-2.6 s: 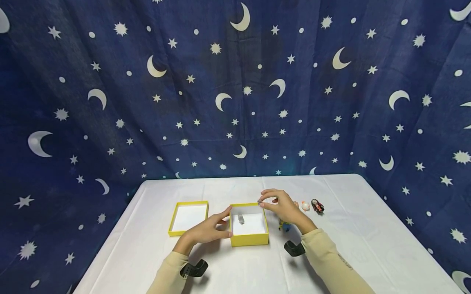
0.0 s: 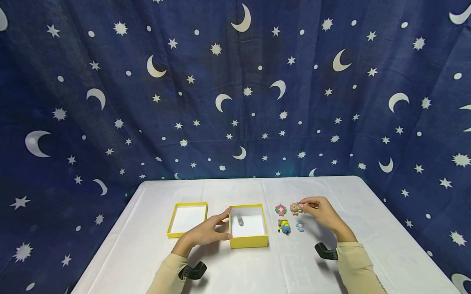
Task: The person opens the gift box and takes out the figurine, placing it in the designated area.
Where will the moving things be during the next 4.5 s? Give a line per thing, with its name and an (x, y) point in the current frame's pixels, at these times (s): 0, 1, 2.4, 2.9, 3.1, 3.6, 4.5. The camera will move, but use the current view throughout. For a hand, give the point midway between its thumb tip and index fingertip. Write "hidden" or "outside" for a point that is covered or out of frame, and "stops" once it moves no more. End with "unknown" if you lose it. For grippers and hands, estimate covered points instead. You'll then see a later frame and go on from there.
small gray and white animal figurine: (301, 207) (309, 219) (313, 224) stops
right hand: (302, 207) (311, 219) (317, 222) (313, 215) (308, 211) (291, 211) (257, 212)

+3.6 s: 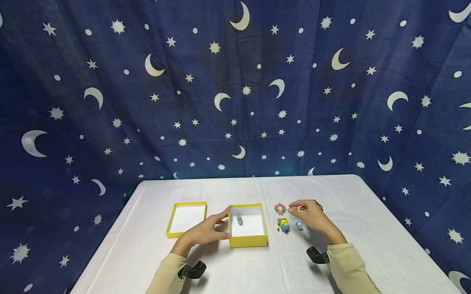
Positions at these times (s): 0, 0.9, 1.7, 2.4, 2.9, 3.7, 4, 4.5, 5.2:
right hand: (291, 210) (257, 211) (240, 219) (241, 224) (242, 223) (242, 228) (241, 228) (241, 223) (245, 218)

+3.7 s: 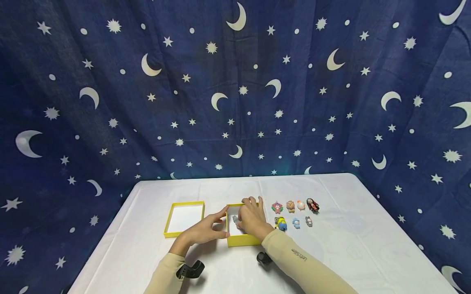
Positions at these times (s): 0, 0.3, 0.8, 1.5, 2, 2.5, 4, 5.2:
small gray animal figurine: (235, 219) (236, 219) (234, 219) (240, 217) (244, 211) (252, 209) (287, 212) (315, 213)
right hand: (240, 227) (239, 227) (239, 222) (242, 218) (248, 214) (256, 213) (291, 215) (321, 218)

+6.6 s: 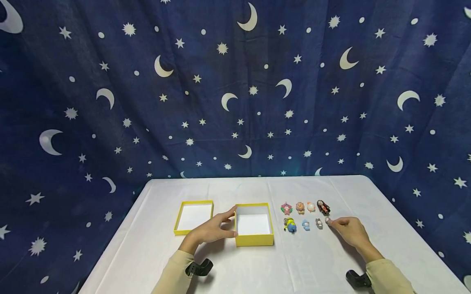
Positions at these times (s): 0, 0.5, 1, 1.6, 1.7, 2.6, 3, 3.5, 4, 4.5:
right hand: (334, 224) (334, 225) (336, 226) (336, 228) (336, 228) (338, 226) (339, 217) (329, 208) (317, 202) (306, 200)

